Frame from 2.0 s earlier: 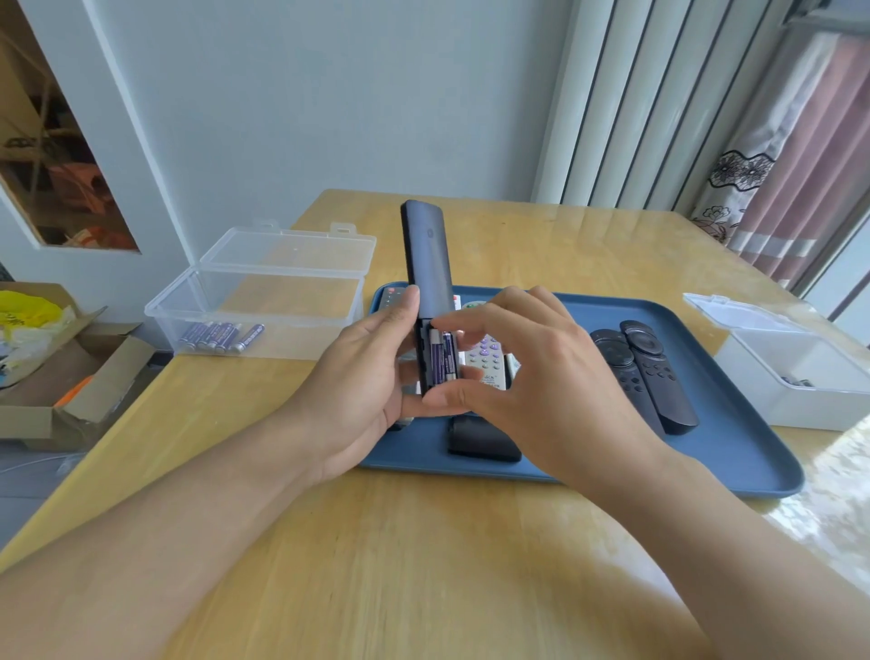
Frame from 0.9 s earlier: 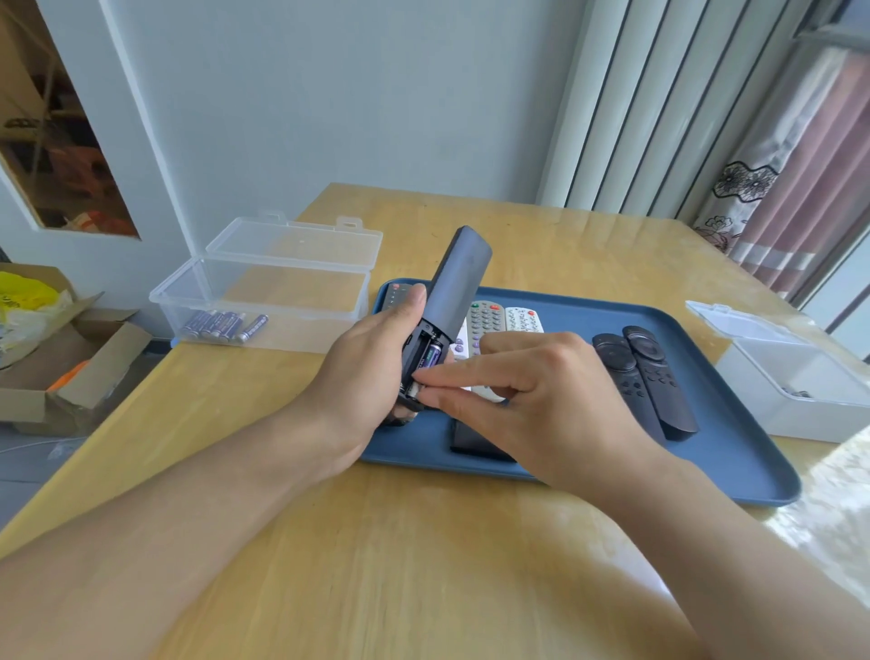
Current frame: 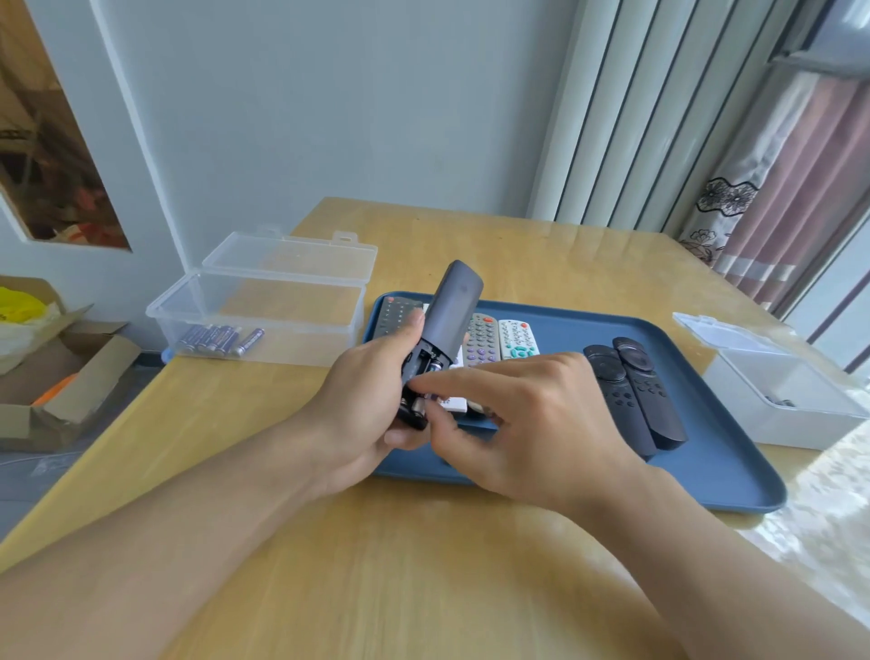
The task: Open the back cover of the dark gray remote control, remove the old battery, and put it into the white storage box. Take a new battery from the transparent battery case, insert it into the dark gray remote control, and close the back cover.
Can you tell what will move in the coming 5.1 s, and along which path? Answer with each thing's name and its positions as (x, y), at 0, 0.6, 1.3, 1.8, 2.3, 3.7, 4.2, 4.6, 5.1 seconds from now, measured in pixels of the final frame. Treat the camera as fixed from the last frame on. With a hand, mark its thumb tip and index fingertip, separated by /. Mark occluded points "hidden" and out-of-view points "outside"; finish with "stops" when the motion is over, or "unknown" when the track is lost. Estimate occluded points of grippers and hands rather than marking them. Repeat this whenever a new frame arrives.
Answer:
dark gray remote control: (442, 336) (433, 335) (426, 338) (440, 353) (522, 308) (480, 266) (147, 192) (127, 220) (114, 232)
old purple battery: (436, 370) (422, 398) (471, 372) (509, 351) (710, 333) hidden hidden hidden hidden
old purple battery: hidden hidden (418, 368) (462, 329) (695, 325) hidden hidden hidden hidden
left hand: (427, 312)/(462, 367) (420, 312)/(449, 366) (414, 313)/(434, 369) (429, 323)/(458, 371) (504, 277)/(560, 313) (456, 251)/(531, 300) (116, 184)/(190, 196) (93, 212)/(155, 219) (79, 228)/(143, 227)
right hand: (433, 394)/(416, 387) (422, 404)/(410, 392) (415, 388)/(404, 394) (449, 334)/(449, 350) (663, 318)/(664, 326) (710, 287)/(720, 289) (291, 286)/(273, 291) (255, 342)/(237, 340) (235, 306)/(211, 308)

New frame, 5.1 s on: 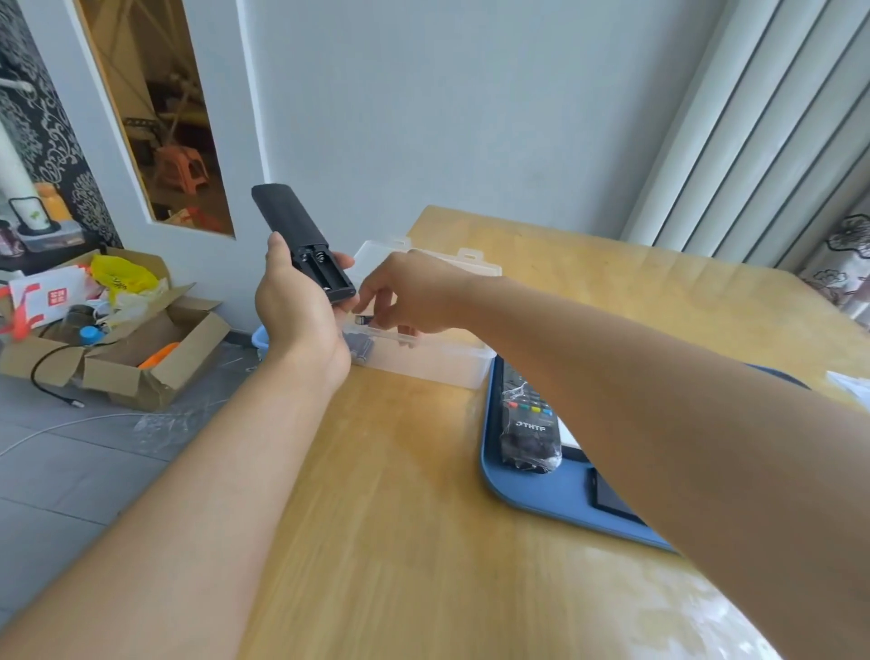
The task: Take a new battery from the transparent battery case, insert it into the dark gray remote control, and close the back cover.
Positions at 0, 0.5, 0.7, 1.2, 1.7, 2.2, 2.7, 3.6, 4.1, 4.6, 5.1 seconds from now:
dark gray remote control: (303, 244) (292, 252) (295, 253) (302, 254) (471, 288) (647, 339) (650, 344) (610, 334) (584, 320) (585, 322) (578, 318)
new purple battery: hidden hidden hidden hidden (592, 336) (702, 351) (670, 392) (612, 395) (591, 377) stops
new purple battery: hidden hidden hidden hidden (631, 332) hidden hidden (750, 383) (772, 348) (728, 364) (713, 358)
left hand: (279, 239)/(326, 241) (268, 248)/(315, 248) (270, 248)/(318, 248) (276, 252)/(324, 250) (447, 274)/(494, 311) (635, 325)/(660, 343) (632, 364)/(666, 356) (619, 357)/(642, 347) (592, 334)/(611, 330) (597, 336)/(612, 335) (588, 337)/(604, 333)
right hand: (382, 317)/(360, 317) (384, 310)/(364, 328) (378, 307)/(374, 328) (379, 316)/(390, 323) (591, 341)/(575, 331) (718, 357)/(691, 347) (669, 392)/(678, 363) (681, 378)/(685, 368) (747, 366)/(740, 316) (727, 392)/(701, 348) (707, 375)/(692, 350)

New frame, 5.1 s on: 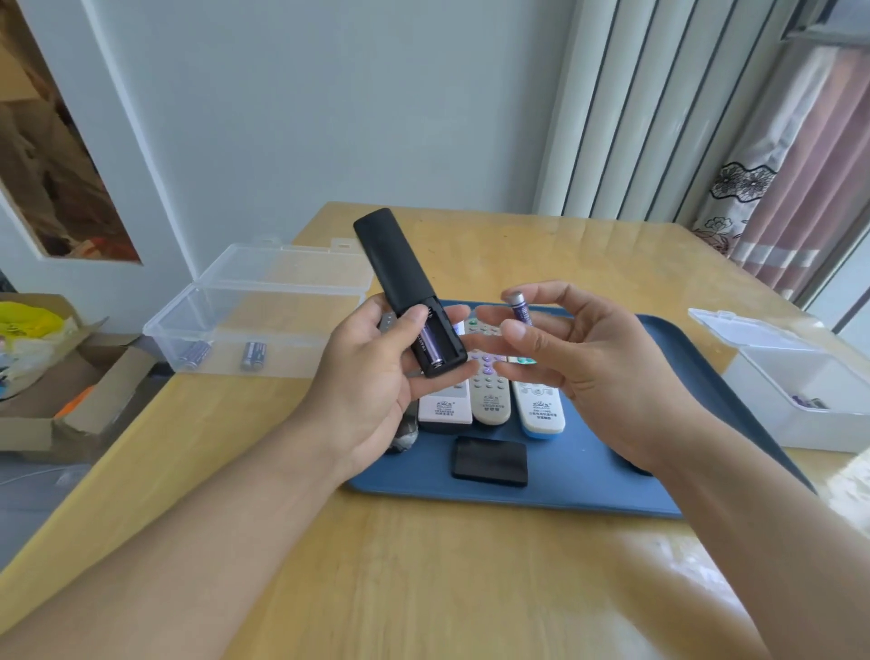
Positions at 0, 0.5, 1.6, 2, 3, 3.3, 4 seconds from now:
dark gray remote control: (409, 290) (182, 188) (135, 212) (375, 283) (414, 278) (412, 278) (417, 287)
new purple battery: (430, 346) (244, 267) (200, 278) (389, 357) (444, 342) (445, 343) (450, 352)
new purple battery: (521, 309) (318, 272) (295, 369) stops
new purple battery: (258, 354) hidden (257, 294) (466, 318) (462, 323) (465, 325) (469, 327)
left hand: (421, 308)/(439, 302) (218, 219)/(218, 204) (162, 227)/(175, 220) (390, 304)/(397, 294) (443, 303)/(447, 290) (443, 304)/(443, 290) (449, 309)/(444, 302)
right hand: (513, 327)/(507, 305) (306, 284)/(308, 278) (284, 297)/(266, 282) (483, 317)/(484, 305) (471, 354)/(474, 336) (479, 345)/(483, 330) (485, 329)/(473, 321)

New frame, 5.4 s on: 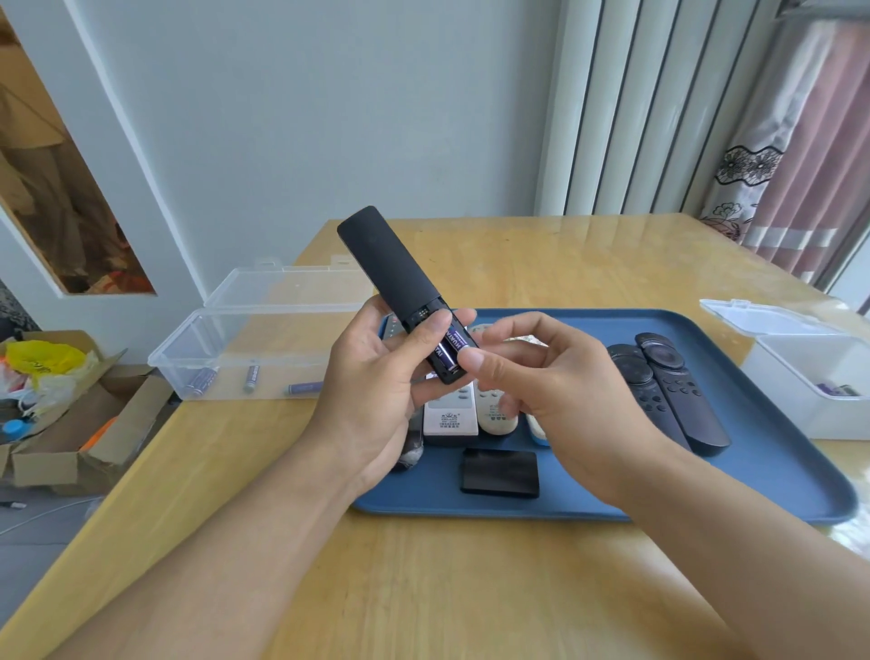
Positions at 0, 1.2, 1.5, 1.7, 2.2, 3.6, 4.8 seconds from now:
dark gray remote control: (406, 291) (403, 299) (411, 297) (404, 298) (378, 308) (398, 306) (605, 343)
dark gray battery cover: (499, 472) (499, 472) (498, 474) (497, 475) (465, 350) (458, 329) hidden
left hand: (446, 316)/(440, 299) (451, 337)/(438, 307) (449, 335)/(448, 306) (444, 333)/(440, 305) (437, 324)/(429, 310) (438, 324)/(300, 247) (532, 439)/(537, 375)
right hand: (466, 356)/(485, 347) (484, 485)/(501, 449) (489, 503)/(484, 439) (487, 504)/(484, 443) (465, 380)/(473, 336) (491, 331)/(473, 348) (636, 353)/(624, 360)

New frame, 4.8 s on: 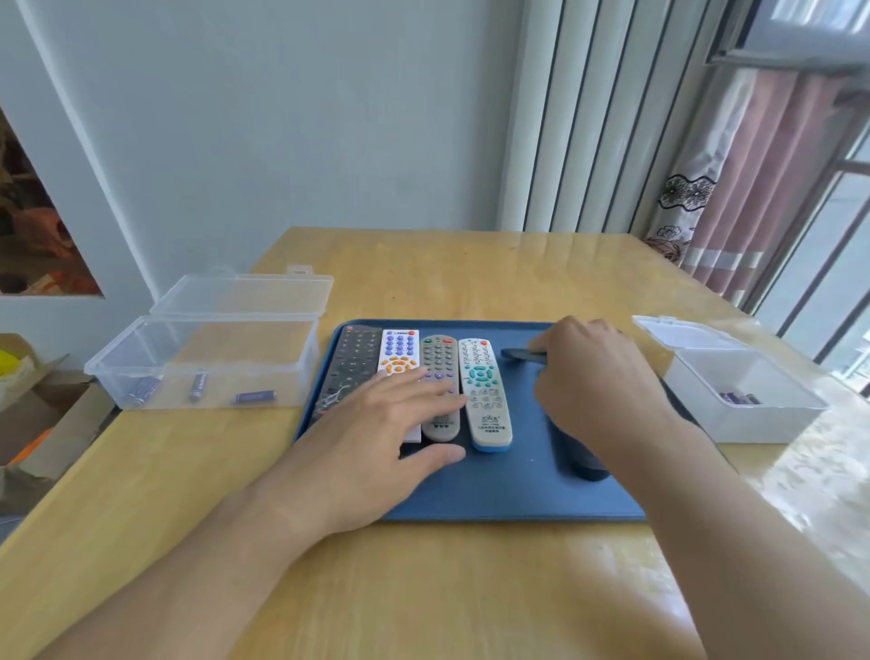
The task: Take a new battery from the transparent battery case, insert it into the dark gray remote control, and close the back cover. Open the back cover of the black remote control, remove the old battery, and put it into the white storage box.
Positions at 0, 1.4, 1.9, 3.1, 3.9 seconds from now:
dark gray remote control: (527, 357) (531, 412) stops
black remote control: (582, 452) (575, 410) (575, 401) (398, 340) (380, 329)
long black battery cover: hidden hidden hidden (450, 348) (423, 333)
left hand: (469, 445)/(478, 385) (454, 444)/(469, 383) (452, 440)/(464, 383) (415, 330)/(416, 330) (390, 334)/(388, 324)
right hand: (567, 365)/(557, 371) (566, 402)/(566, 370) (548, 399)/(566, 363) (453, 348)/(414, 304) (431, 328)/(452, 326)

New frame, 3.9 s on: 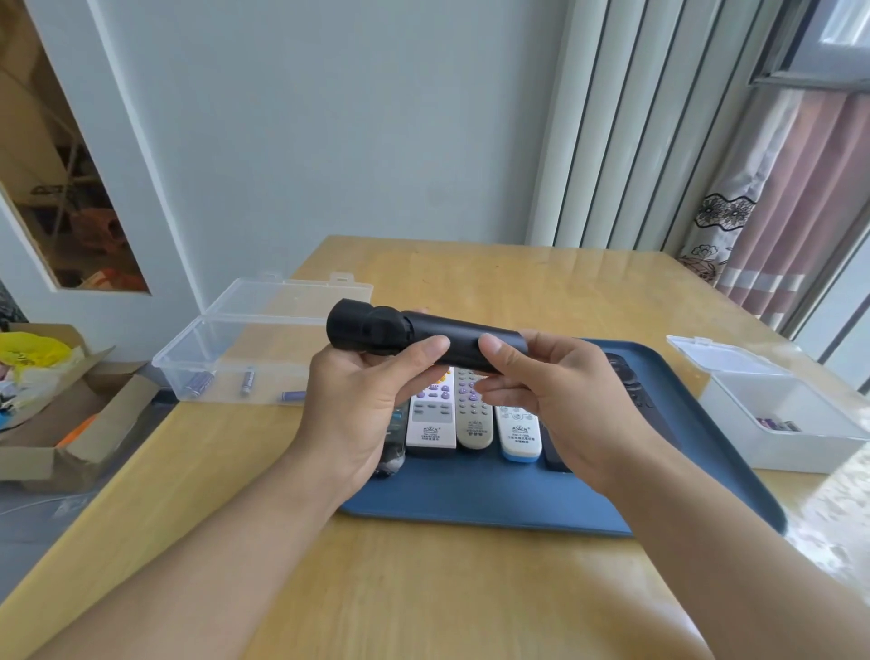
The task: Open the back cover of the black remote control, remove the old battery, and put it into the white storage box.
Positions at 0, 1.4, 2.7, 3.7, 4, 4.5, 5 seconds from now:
black remote control: (427, 339) (403, 359) (442, 326) (462, 345) (458, 342) (465, 323) (457, 340)
long black battery cover: (466, 344) (493, 493) stops
old purple battery: hidden (433, 410) (460, 390) (471, 405) (468, 410) (462, 377) (524, 387)
old purple battery: hidden (417, 412) (446, 384) (459, 404) (457, 407) (449, 400) (439, 396)
left hand: (437, 344)/(432, 334) (400, 306)/(424, 319) (433, 338)/(484, 347) (455, 357)/(496, 378) (448, 352)/(492, 368) (446, 349)/(487, 361) (430, 339)/(467, 349)
right hand: (475, 340)/(489, 338) (491, 464)/(537, 443) (462, 380)/(446, 358) (480, 364)/(460, 378) (458, 380)/(457, 377) (454, 377)/(470, 390) (500, 368)/(485, 363)

